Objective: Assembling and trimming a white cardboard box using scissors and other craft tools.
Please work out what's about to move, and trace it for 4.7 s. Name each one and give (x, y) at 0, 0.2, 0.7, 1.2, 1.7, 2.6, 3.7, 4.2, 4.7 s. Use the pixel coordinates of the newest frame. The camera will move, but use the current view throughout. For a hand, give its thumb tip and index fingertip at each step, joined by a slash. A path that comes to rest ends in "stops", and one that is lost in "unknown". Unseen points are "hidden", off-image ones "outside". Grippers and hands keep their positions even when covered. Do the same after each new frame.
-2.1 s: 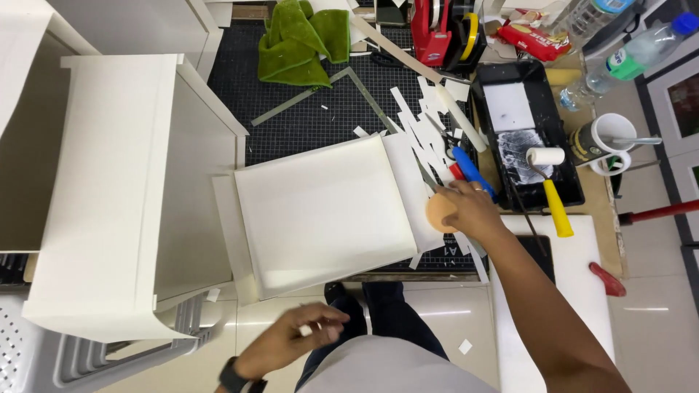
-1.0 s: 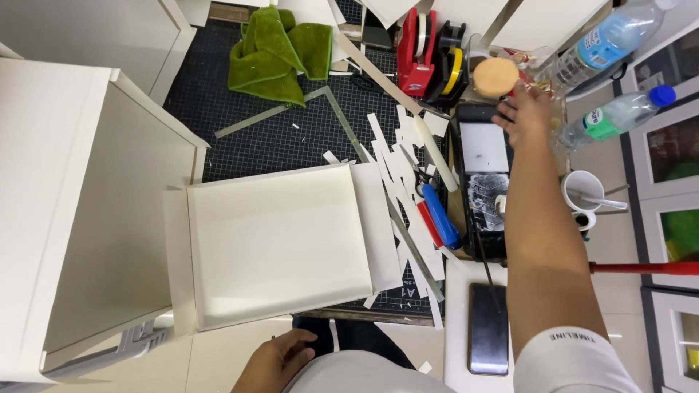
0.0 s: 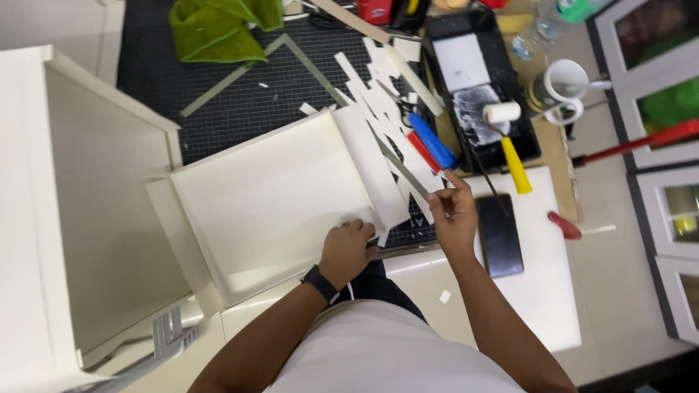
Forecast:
thin brown glue brush: (483, 172) (483, 172) (483, 172) (483, 172) (477, 162) (530, 109) (508, 105) (507, 96) (503, 68)
left hand: (377, 250)/(370, 237) (379, 237)/(376, 230) (382, 228)/(386, 218) (394, 199)/(394, 185) (385, 229)/(382, 225) stops
right hand: (434, 196)/(448, 173) (454, 212)/(465, 195) (432, 227)/(431, 220) (452, 218)/(450, 211) (489, 194)/(496, 177) (503, 110)/(501, 114) (493, 97)/(492, 109) (493, 84)/(486, 99) (489, 56)/(485, 71)

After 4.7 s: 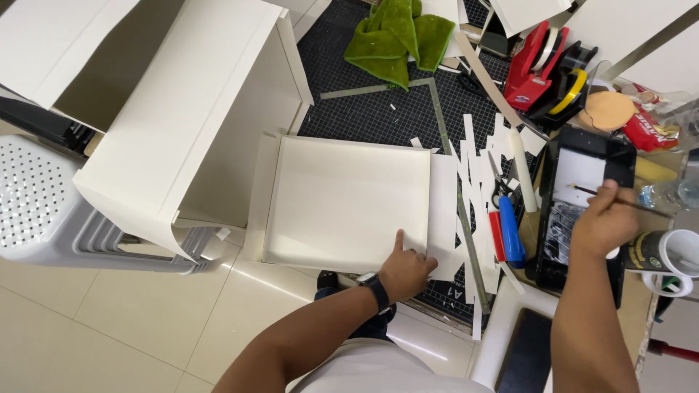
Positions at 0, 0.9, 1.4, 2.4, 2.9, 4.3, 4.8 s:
thin brown glue brush: (620, 201) (612, 249) (599, 283) (486, 284) (556, 290) (502, 191) (510, 195)
left hand: (424, 275)/(423, 272) (423, 276)/(424, 272) (424, 282)/(436, 248) (421, 282)/(432, 232) (418, 285)/(433, 235) (433, 253)/(432, 217) (431, 252)/(431, 216)
right hand: (613, 182)/(601, 193) (595, 228)/(582, 235) (570, 249)/(550, 251) (468, 266)/(454, 279) (531, 257)/(509, 263) (487, 173)/(472, 183) (500, 175)/(484, 184)

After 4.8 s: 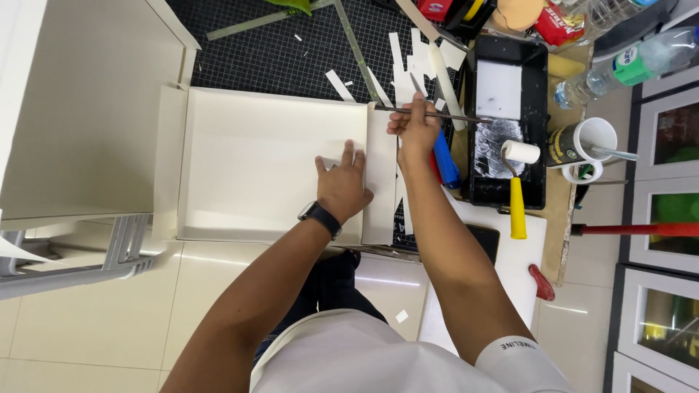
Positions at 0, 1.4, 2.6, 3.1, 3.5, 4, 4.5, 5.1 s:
white cardboard tray with flaps: (274, 166) (263, 183) (261, 207) (260, 206) (258, 214) (259, 217) (258, 216) (268, 195)
thin brown glue brush: (435, 115) (538, 149) (430, 165) (438, 156) (320, 88) (314, 74) (349, 77) (492, 184)
left hand: (367, 192)/(360, 154) (242, 274)/(249, 250) (351, 235)/(360, 215) (359, 227)/(358, 213) (332, 185)/(304, 141) (330, 183)/(304, 140) (327, 182)/(304, 142) (336, 251)/(338, 225)
right hand: (421, 95)/(407, 107) (507, 129)/(509, 143) (401, 161)/(396, 183) (414, 144)/(401, 163) (306, 79)/(308, 97) (292, 70)/(292, 90) (336, 62)/(329, 78) (505, 161)/(496, 151)

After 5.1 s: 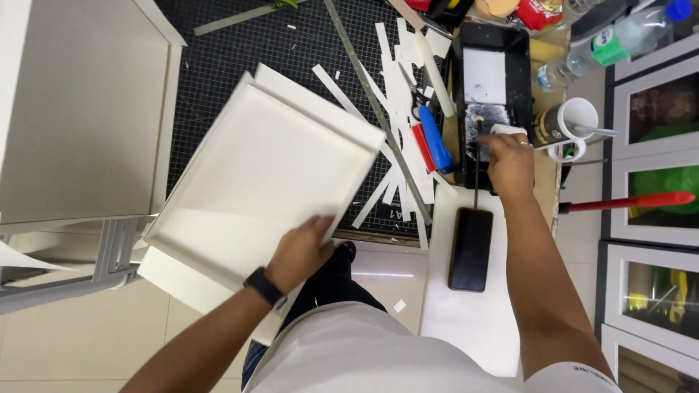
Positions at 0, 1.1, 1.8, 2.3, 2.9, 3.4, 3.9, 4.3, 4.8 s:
white cardboard tray with flaps: (262, 191) (286, 114) (278, 142) (332, 137) (279, 167) (274, 154) stops
red plastic squeegee: (423, 147) (423, 147) (427, 142) (428, 144) (430, 147) (424, 177) (410, 167) (402, 156) (400, 150)
blue utility knife: (435, 139) (448, 112) (449, 111) (450, 119) (450, 129) stops
left hand: (333, 242)/(334, 217) (265, 207)/(263, 204) (270, 240)/(285, 225) (372, 227)/(377, 219) (375, 187)/(377, 176) (373, 185)/(377, 165) (377, 184)/(380, 168) (373, 189)/(381, 169) (372, 188)/(381, 168)
right hand: (491, 145)/(482, 135) (423, 147)/(436, 124) (434, 140)/(436, 135) (431, 139)/(433, 127) (434, 148)/(436, 123) (413, 169)/(427, 164) (403, 160)/(414, 163) (391, 151)/(394, 145) (391, 152)/(388, 138)

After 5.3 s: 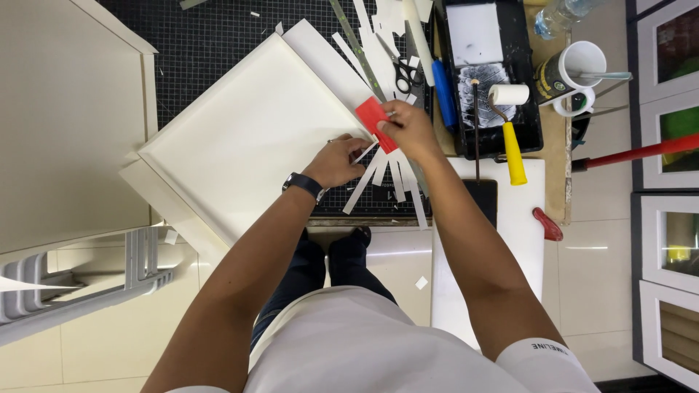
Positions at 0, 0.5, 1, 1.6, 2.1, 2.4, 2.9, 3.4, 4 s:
white cardboard tray with flaps: (256, 146) (254, 148) (255, 149) (254, 150) (266, 180) (264, 178) (269, 173) (266, 173) (260, 170)
red plastic squeegee: (377, 124) (383, 129) (380, 123) (372, 117) (368, 143) (370, 144) (368, 114) (351, 84) (350, 86)
left hand: (361, 166)/(371, 145) (360, 168)/(371, 146) (357, 167)/(372, 147) (355, 167)/(371, 147) (342, 235)/(362, 221) (329, 172)/(334, 148) (336, 88)/(344, 78) (332, 78)/(338, 73) (330, 82)/(331, 18)
right hand: (383, 126)/(380, 109) (386, 132)/(388, 121) (384, 129)/(386, 117) (376, 125)/(376, 112) (370, 139)/(372, 124) (366, 143)/(375, 126) (367, 113)/(375, 102) (347, 84)/(352, 76) (347, 89)/(353, 76)

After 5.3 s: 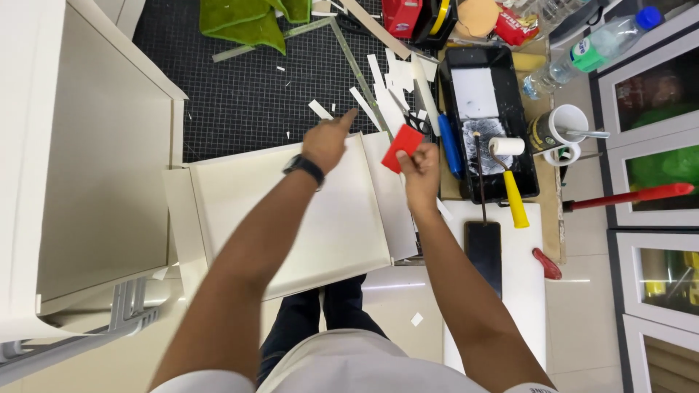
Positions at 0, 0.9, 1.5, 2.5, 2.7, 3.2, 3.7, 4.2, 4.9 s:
white cardboard tray with flaps: (288, 218) (339, 123) (304, 178) (292, 199) (295, 200) (292, 199) (286, 197) stops
red plastic squeegee: (402, 148) (484, 186) (451, 204) (412, 230) (404, 233) (408, 226) (405, 227) (421, 205) (413, 225)
left hand: (339, 143)/(350, 115) (412, 143)/(399, 155) (374, 231)/(378, 207) (403, 229)/(387, 229) (407, 219)/(388, 230) (399, 213)/(389, 225) (386, 237)/(387, 221) stops
right hand: (402, 154)/(413, 149) (484, 191)/(500, 192) (449, 206)/(460, 197) (413, 231)/(421, 222) (408, 234)/(417, 230) (408, 226)/(416, 219) (403, 228)/(406, 216) (421, 213)/(425, 200) (412, 230)/(416, 220)

